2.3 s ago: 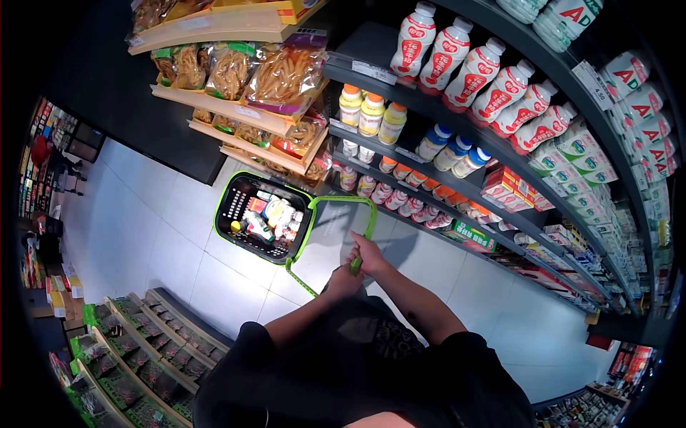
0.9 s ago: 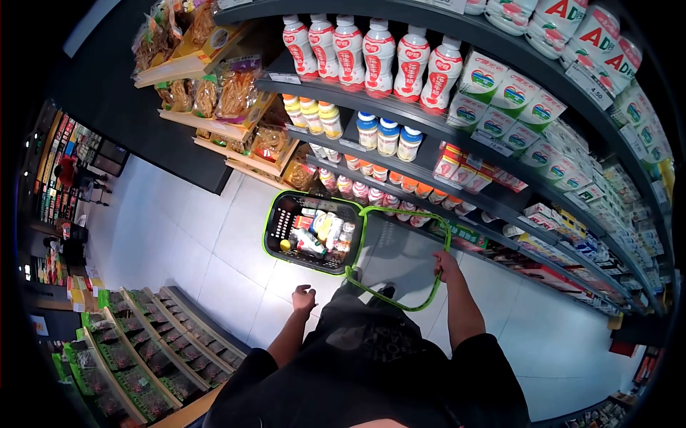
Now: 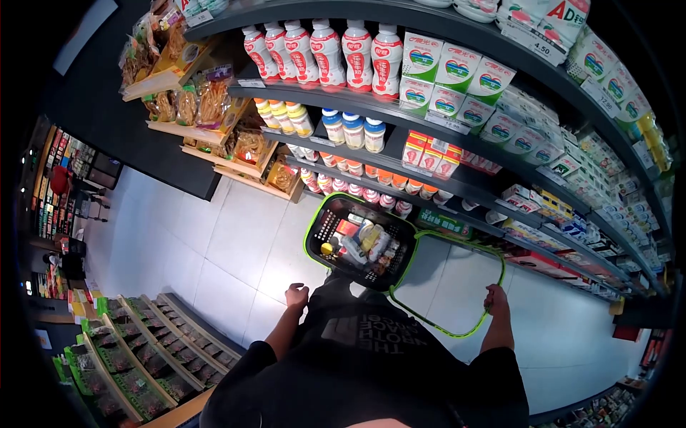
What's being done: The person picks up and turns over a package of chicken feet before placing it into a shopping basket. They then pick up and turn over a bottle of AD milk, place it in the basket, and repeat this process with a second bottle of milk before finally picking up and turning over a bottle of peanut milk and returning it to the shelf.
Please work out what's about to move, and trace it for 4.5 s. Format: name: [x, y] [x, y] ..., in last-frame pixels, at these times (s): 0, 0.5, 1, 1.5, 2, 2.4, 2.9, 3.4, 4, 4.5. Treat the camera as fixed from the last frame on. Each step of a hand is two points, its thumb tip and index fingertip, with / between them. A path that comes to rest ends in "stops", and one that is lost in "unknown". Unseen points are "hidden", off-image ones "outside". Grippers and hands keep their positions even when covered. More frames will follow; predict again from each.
black shopping basket with green handle: [360, 242] [367, 241] [378, 242] stops
AD milk bottle with green cap: hidden hidden [374, 253] [374, 253] [374, 253] [374, 253] [374, 253] [374, 253] [371, 245] [320, 216]
left hand: [306, 288]/[302, 286] [305, 276]/[306, 276] [301, 267]/[301, 267] [294, 279]/[295, 277] [290, 280]/[290, 279] [303, 262]/[303, 262] [295, 267]/[294, 266] [281, 270]/[278, 270] [282, 261]/[279, 264] [307, 221]/[319, 224]
right hand: [488, 284]/[493, 290] [488, 268]/[489, 272] [489, 252]/[491, 257] [506, 264]/[506, 273] [492, 322]/[493, 330] [420, 323]/[418, 327] [402, 284]/[404, 288] [370, 260]/[382, 252] [366, 255]/[380, 245] [327, 219]/[317, 202]

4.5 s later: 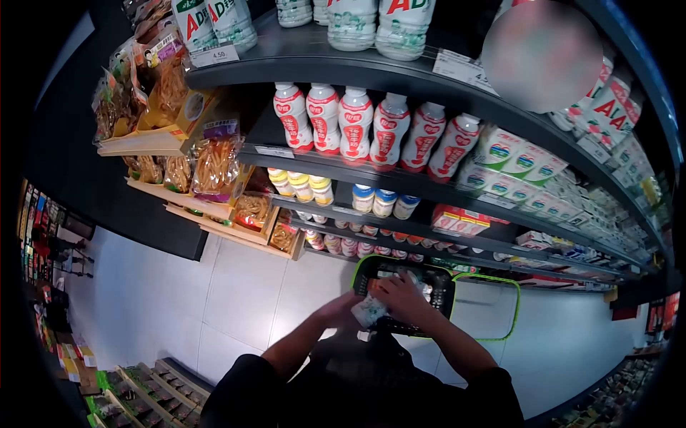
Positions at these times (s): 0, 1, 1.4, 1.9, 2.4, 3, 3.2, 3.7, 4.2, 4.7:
AD milk bottle with green cap: [377, 304] [456, 238] [366, 206] [327, 197] [353, 211] [306, 199] [307, 198] [320, 235] [321, 238] [315, 229]
left hand: [362, 310]/[371, 308] [456, 301]/[465, 241] [364, 284]/[376, 214] [320, 263]/[341, 207] [339, 262]/[366, 215] [304, 246]/[315, 199] [313, 251]/[299, 191] [291, 303]/[328, 255] [300, 304]/[330, 259] [302, 296]/[327, 253]
right hand: [388, 307]/[377, 293] [450, 274]/[451, 217] [366, 257]/[375, 186] [320, 227]/[335, 186] [382, 207]/[364, 189] [310, 202]/[317, 178] [286, 212]/[314, 169] [362, 215]/[342, 181] [368, 210]/[331, 184] [341, 201]/[318, 183]

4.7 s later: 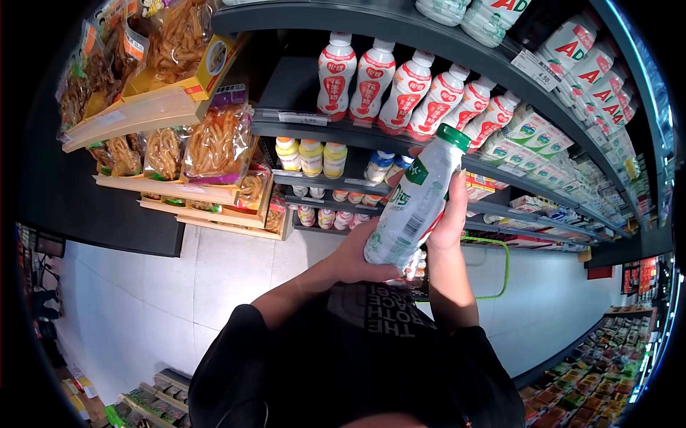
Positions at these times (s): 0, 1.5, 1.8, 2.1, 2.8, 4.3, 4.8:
AD milk bottle with green cap: [415, 201] outside outside outside outside hidden hidden
left hand: [396, 276]/[406, 226] outside outside outside outside [423, 181]/[433, 159] [251, 275]/[249, 278]
right hand: [465, 171]/[415, 151] outside unknown

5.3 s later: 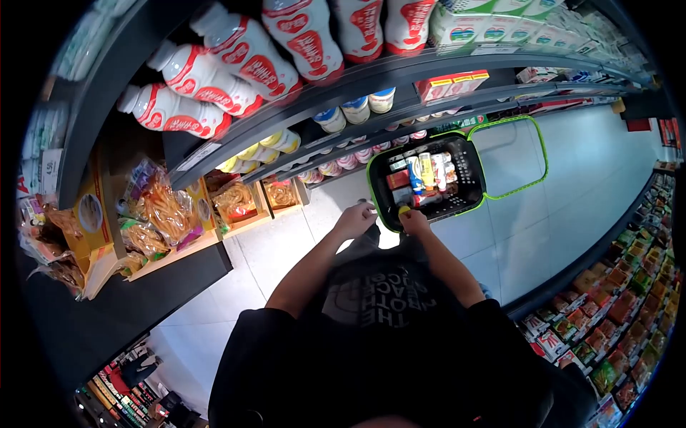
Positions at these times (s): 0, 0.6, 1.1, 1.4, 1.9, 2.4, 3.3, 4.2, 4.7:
AD milk bottle with pink cap: [439, 171] [439, 171] [440, 169] [446, 171] [415, 219] [373, 214] [359, 260] [358, 242] [369, 237]
left hand: [374, 215]/[370, 209] [357, 225]/[351, 225] [381, 209]/[377, 203] [375, 217]/[369, 211] [380, 227]/[372, 200] [379, 253]/[375, 210] [333, 285]/[385, 262] [357, 330]/[376, 263] [368, 333]/[384, 252]
right hand: [402, 216]/[405, 219] [442, 192]/[449, 186] [432, 185]/[439, 183] [446, 176]/[447, 184] [430, 219]/[431, 217] [380, 236]/[373, 212] [349, 297]/[333, 259] [387, 221]/[343, 198] [404, 219]/[352, 197]

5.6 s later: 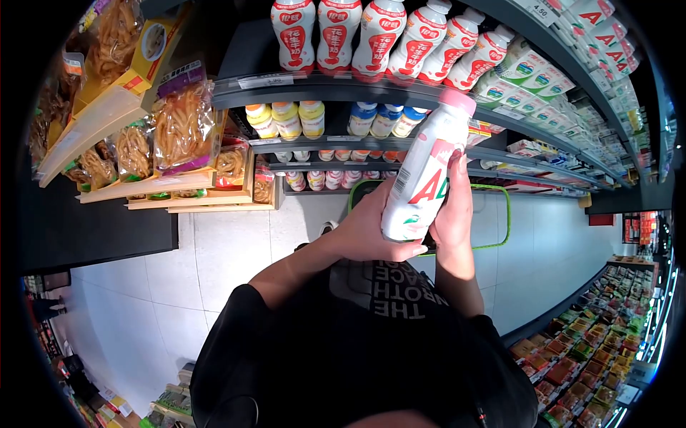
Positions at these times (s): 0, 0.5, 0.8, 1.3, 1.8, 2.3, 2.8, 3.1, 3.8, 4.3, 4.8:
AD milk bottle with pink cap: [428, 169] [438, 174] [442, 181] [441, 188] [432, 186] [429, 188] [428, 174] [420, 174] [410, 184] [417, 187] [452, 173]
left hand: [416, 248]/[417, 187] [423, 240]/[406, 177] [416, 258]/[421, 209] [402, 273]/[427, 238] [400, 270]/[424, 227] [397, 272]/[423, 231] [419, 227]/[419, 201] [414, 211]/[414, 193] [383, 194]/[427, 221] [393, 202]/[420, 220] [417, 179]/[434, 166]
right hand: [460, 156]/[426, 143] [439, 170]/[437, 149] [476, 168]/[440, 143] [485, 173]/[427, 139] [480, 164]/[422, 143] [471, 169]/[416, 149] [444, 163]/[425, 148] [450, 161]/[431, 145] [461, 168]/[425, 155] [450, 178]/[435, 152] [473, 201]/[493, 150]

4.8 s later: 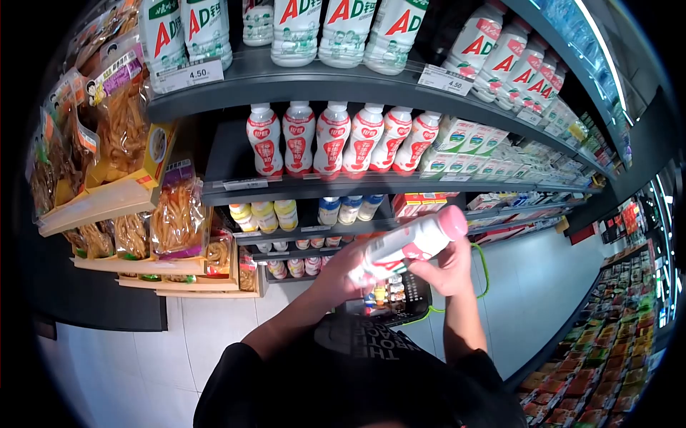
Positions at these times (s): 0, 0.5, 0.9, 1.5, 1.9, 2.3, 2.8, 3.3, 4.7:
AD milk bottle with pink cap: [407, 245] [491, 51] [452, 34] [446, 35] [435, 31] [430, 33] [428, 36] [433, 39] hidden
left hand: [369, 258]/[384, 244] [459, 161]/[442, 97] [469, 122]/[443, 56] [467, 122]/[446, 59] [474, 126]/[456, 62] [472, 124]/[448, 66] [473, 130]/[453, 72] [320, 281]/[308, 257] [370, 313]/[360, 321]
right hand: [410, 265]/[420, 224] [481, 69]/[516, 34] [455, 35]/[473, 13] [444, 42]/[468, 20] [451, 20]/[470, 2] [446, 5]/[472, 14] [452, 9]/[479, 11] [426, 233]/[427, 228] [389, 335]/[389, 339]

